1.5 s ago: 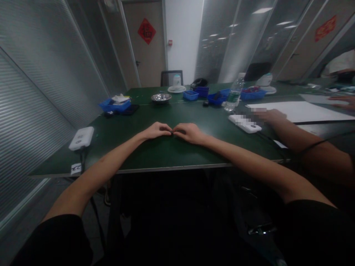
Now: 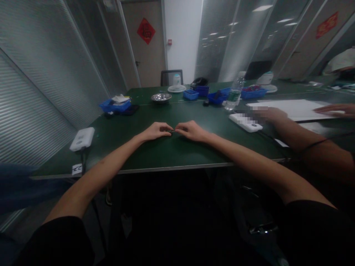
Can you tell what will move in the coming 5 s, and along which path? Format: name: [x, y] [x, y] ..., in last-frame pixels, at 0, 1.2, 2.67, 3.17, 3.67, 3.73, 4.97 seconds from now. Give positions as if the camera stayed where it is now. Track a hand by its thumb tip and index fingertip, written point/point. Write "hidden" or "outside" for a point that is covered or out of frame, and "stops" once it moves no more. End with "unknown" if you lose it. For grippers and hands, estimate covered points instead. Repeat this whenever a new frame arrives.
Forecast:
small black part: [171, 132] [171, 135] [146, 122] [117, 121] [117, 119] [117, 119] hidden
left hand: [171, 135]/[173, 131] [170, 137]/[174, 128] [145, 123]/[145, 123] [115, 121]/[115, 119] unknown

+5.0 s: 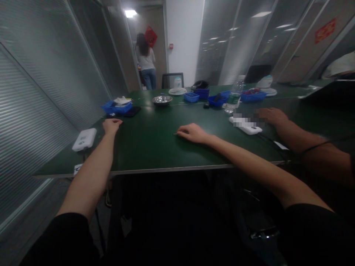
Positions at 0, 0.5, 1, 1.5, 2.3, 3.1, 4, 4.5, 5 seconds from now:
small screwdriver: [179, 133] [178, 133] [177, 132] [179, 133] [184, 126] stops
small black part: [121, 123] [130, 121] [168, 132] [170, 133] [172, 134] [169, 129] [141, 123] [113, 122] [113, 123]
left hand: [121, 123]/[120, 121] [131, 121]/[130, 120] [169, 134]/[170, 132] [169, 135]/[170, 133] [172, 135]/[172, 134] [169, 131]/[170, 130] [140, 124]/[142, 122] [114, 124]/[113, 122] [113, 124]/[114, 122]
right hand: [179, 134]/[178, 134] [179, 134]/[178, 134] [179, 135]/[176, 133] [179, 136]/[177, 134] [183, 127]/[182, 126] stops

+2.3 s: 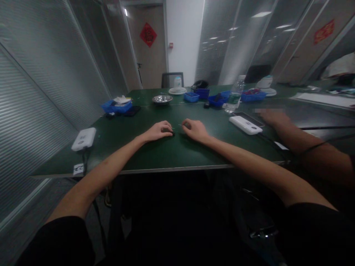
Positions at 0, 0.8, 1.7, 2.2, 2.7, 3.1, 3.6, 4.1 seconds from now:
small black part: [172, 134] [169, 129] [141, 122] [113, 122] [113, 122] hidden hidden hidden
small black part: hidden hidden hidden hidden hidden hidden [112, 123] [163, 129]
left hand: [172, 135]/[173, 134] [170, 130]/[170, 130] [140, 124]/[142, 122] [114, 124]/[113, 121] [113, 124]/[113, 122] [113, 124]/[112, 123] [113, 124]/[112, 123] [161, 130]/[161, 128]

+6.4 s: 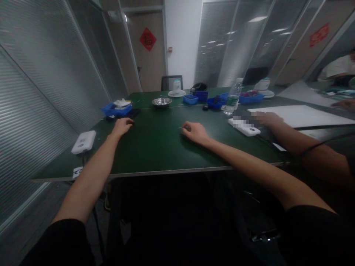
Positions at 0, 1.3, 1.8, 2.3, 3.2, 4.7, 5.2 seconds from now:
small screwdriver: [184, 128] [184, 129] [184, 129] [184, 129] [179, 133] stops
small black part: hidden hidden hidden [123, 122] [170, 133] [173, 135] [173, 136]
right hand: [183, 130]/[183, 129] [184, 130]/[183, 129] [183, 130]/[183, 129] [183, 131]/[183, 130] [179, 136]/[178, 134] [179, 134]/[178, 133] [177, 136]/[174, 134]

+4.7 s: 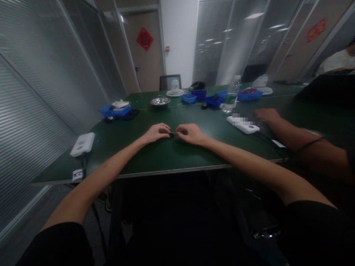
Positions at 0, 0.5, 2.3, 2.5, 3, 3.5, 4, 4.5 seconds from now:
small black part: [171, 135] [172, 135] [108, 130] hidden hidden hidden hidden hidden
small black part: hidden hidden hidden hidden [113, 126] [114, 127] [146, 127] [169, 134]
left hand: [170, 137]/[170, 134] [170, 137]/[172, 134] [108, 129]/[109, 129] [111, 126]/[109, 124] [113, 127]/[112, 124] [115, 128]/[113, 125] [146, 127]/[146, 126] [168, 135]/[170, 133]

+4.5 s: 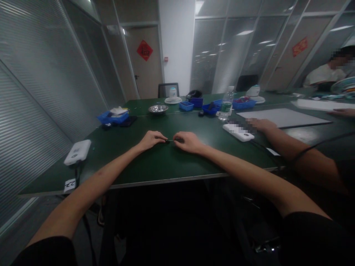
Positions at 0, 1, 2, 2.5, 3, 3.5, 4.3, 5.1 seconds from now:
small black part: [167, 141] [167, 141] [166, 142] [167, 142] [118, 135] [113, 135] hidden hidden
left hand: [166, 142]/[168, 141] [166, 142]/[168, 141] [165, 144]/[170, 141] [168, 145]/[169, 142] [118, 134]/[116, 133] [114, 135]/[114, 134] [105, 134]/[107, 135] [110, 134]/[109, 135]

